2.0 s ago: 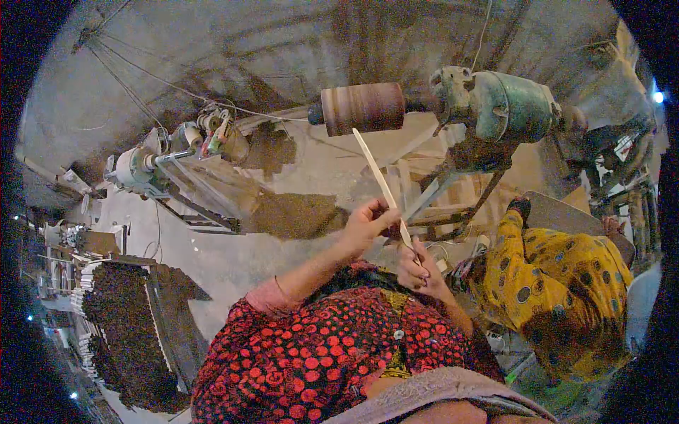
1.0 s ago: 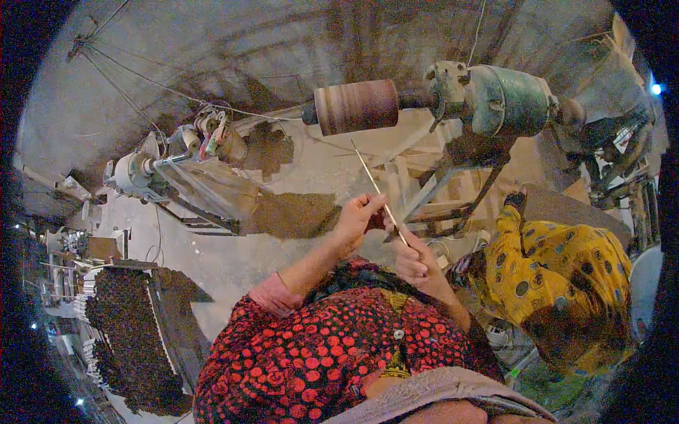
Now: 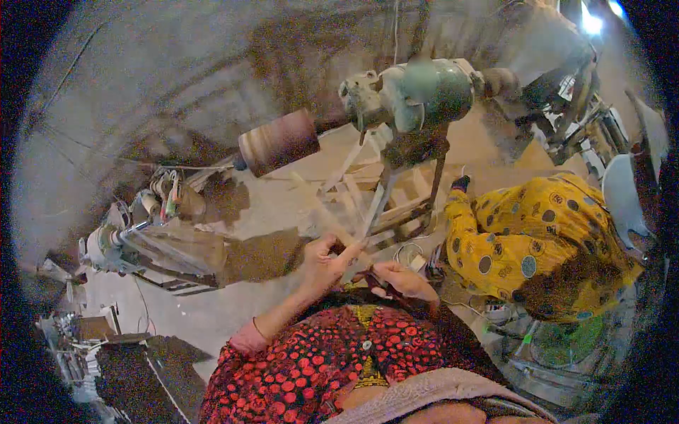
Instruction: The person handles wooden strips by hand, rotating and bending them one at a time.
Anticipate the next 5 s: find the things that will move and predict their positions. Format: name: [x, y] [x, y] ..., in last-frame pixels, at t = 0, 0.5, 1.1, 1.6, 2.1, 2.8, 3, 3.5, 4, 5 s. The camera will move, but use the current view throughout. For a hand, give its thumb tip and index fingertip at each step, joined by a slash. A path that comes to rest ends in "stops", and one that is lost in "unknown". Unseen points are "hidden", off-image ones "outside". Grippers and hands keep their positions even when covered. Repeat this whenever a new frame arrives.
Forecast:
curved pale wooden strip: [342, 235] [346, 231] [351, 231] [345, 230] [341, 230] [330, 222] [314, 218] [291, 190] [288, 191] [319, 222]
left hand: [361, 245]/[351, 252] [363, 240]/[357, 246] [361, 240]/[363, 245] [354, 237]/[361, 236] [351, 238]/[349, 244] [340, 233]/[352, 234] [331, 227]/[340, 227] [300, 194]/[309, 197] [300, 197]/[304, 193] [330, 233]/[340, 233]
right hand: [376, 269]/[362, 279] [379, 276]/[366, 285] [367, 260]/[356, 269] [365, 251]/[357, 270] [358, 255]/[345, 268] [342, 247]/[338, 259] [327, 234]/[317, 239] [300, 201]/[296, 209] [295, 203]/[288, 207] [333, 249]/[330, 263]

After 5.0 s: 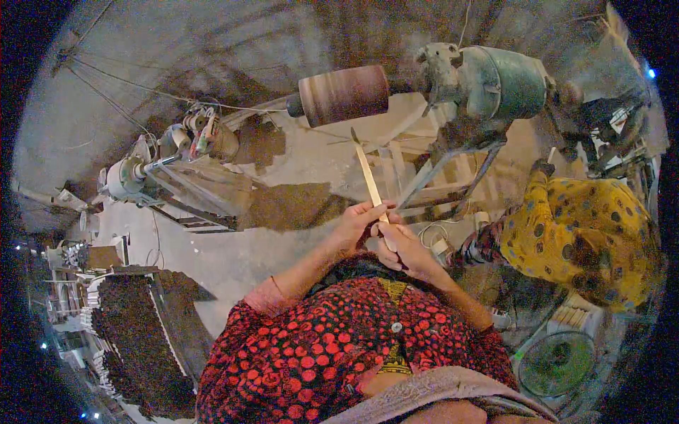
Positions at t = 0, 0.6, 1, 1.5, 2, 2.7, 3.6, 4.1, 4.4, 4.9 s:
curved pale wooden strip: [373, 191] [390, 206] [384, 203] [351, 161] [347, 168] [377, 208] [371, 203] [357, 175] [356, 183] [363, 191]
left hand: [382, 205]/[392, 207] [398, 217]/[403, 225] [391, 217]/[395, 217] [363, 171]/[368, 166] [358, 183]/[362, 169] [383, 218]/[387, 219] [376, 214]/[383, 219] [359, 188]/[371, 189] [359, 200]/[371, 196] [373, 202]/[380, 202]
right hand: [384, 224]/[377, 237] [395, 236]/[381, 249] [390, 237]/[388, 253] [357, 176]/[354, 192] [352, 191]/[350, 206] [403, 248]/[389, 266] [388, 234]/[375, 253] [365, 206]/[357, 223] [368, 219]/[358, 236] [394, 232]/[381, 248]

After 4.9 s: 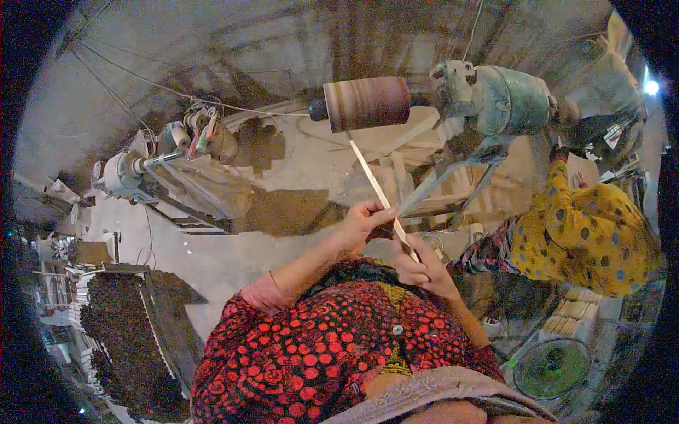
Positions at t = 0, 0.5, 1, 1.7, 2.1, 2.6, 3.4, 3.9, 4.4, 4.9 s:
curved pale wooden strip: [382, 197] [398, 209] [380, 188] [412, 210] [428, 219] [458, 243] [405, 207] [361, 199] [366, 188] [378, 197]
left hand: [390, 209]/[396, 209] [405, 210]/[406, 215] [387, 182]/[392, 182] [424, 231]/[429, 228] [442, 243]/[438, 245] [418, 245]/[413, 253] [407, 255]/[413, 251] [183, 368]/[293, 397] [238, 280]/[347, 267] [383, 210]/[393, 214]
right hand: [411, 237]/[399, 252] [426, 254]/[407, 271] [396, 221]/[376, 231] [428, 270]/[416, 276] [434, 277]/[423, 281] [458, 280]/[446, 279] [418, 244]/[409, 246] [390, 234]/[382, 238] [391, 232]/[383, 237] [387, 220]/[378, 230]

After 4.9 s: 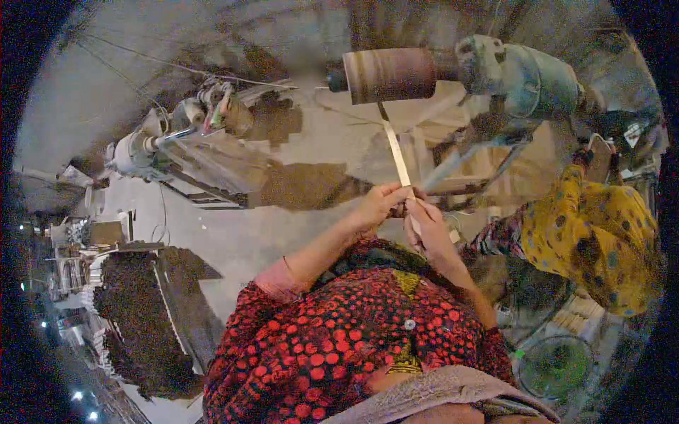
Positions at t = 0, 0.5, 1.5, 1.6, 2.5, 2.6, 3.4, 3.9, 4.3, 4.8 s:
curved pale wooden strip: [403, 174] [403, 172] [393, 195] [392, 194] [393, 176] [391, 169] [372, 142] [374, 157] [378, 176] [413, 196]
left hand: [408, 187]/[418, 192] [411, 194]/[420, 196] [401, 216]/[413, 221] [402, 212]/[413, 214] [407, 185]/[413, 182] [408, 183]/[411, 176] [392, 152]/[393, 140] [395, 180]/[396, 165] [399, 203]/[401, 184] [420, 222]/[435, 208]
right hand: [412, 199]/[402, 209] [411, 204]/[404, 216] [402, 248]/[397, 249] [400, 243]/[398, 241] [396, 210]/[388, 220] [396, 205]/[387, 214] [378, 162]/[376, 175] [381, 186]/[378, 194] [388, 209]/[383, 222] [438, 264]/[433, 272]

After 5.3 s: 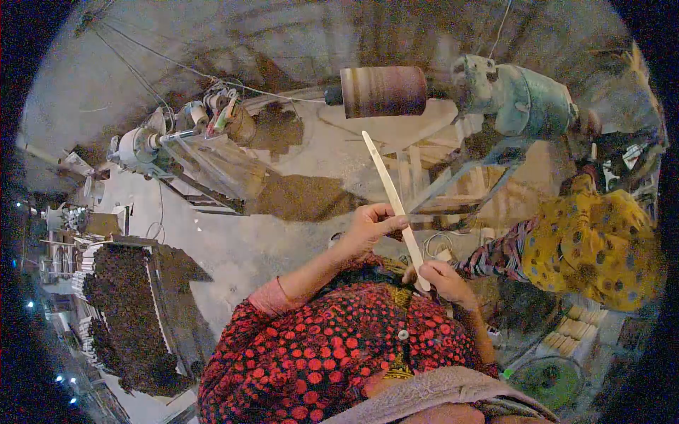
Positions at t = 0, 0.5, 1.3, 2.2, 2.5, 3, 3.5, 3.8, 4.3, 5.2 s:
curved pale wooden strip: [399, 210] [385, 191] [398, 200] [406, 194] [415, 205] [481, 271] [530, 327] [516, 349] [564, 321] [541, 255]
left hand: [403, 220]/[404, 222] [382, 187]/[391, 190] [398, 204]/[409, 206] [408, 232]/[414, 220] [430, 239]/[428, 231] [433, 251]/[435, 246] [475, 326]/[521, 301] [510, 341]/[547, 287] [524, 283]/[536, 251] [501, 280]/[496, 283]
right hand: [420, 268]/[408, 280] [398, 241]/[401, 244] [422, 253]/[406, 266] [413, 262]/[403, 269] [427, 267]/[418, 273] [426, 266]/[419, 267] [497, 313]/[503, 296] [512, 325]/[540, 305] [507, 293]/[510, 268] [490, 294]/[477, 293]

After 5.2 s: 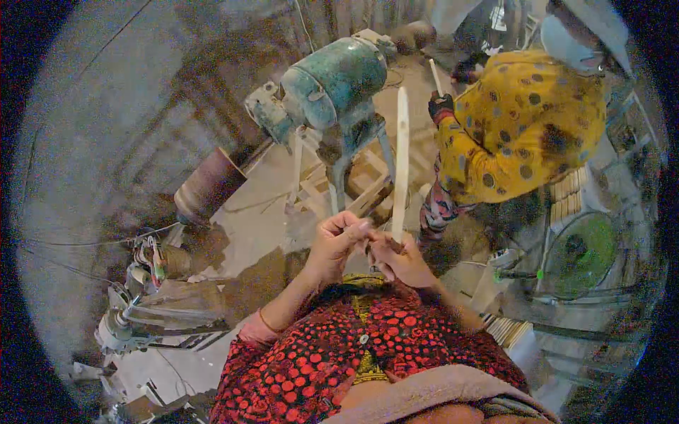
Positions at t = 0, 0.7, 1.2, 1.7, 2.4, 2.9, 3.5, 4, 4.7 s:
curved pale wooden strip: [401, 175] [315, 205] [252, 245] [249, 250] [235, 258] [210, 282] [219, 321] [228, 317] [236, 309]
left hand: [363, 229]/[363, 235] [327, 246]/[337, 243] [274, 265]/[291, 255] [269, 274]/[280, 264] [256, 284]/[264, 273] [238, 300]/[246, 293] [242, 322]/[246, 314] [234, 318]/[245, 316] [243, 307]/[253, 307]
right hand: [377, 246]/[369, 254] [341, 253]/[329, 262] [302, 277]/[295, 274] [300, 280]/[296, 280] [294, 284]/[291, 273] [275, 282]/[283, 285] [266, 319]/[277, 320] [267, 319]/[277, 327] [268, 311]/[289, 324]

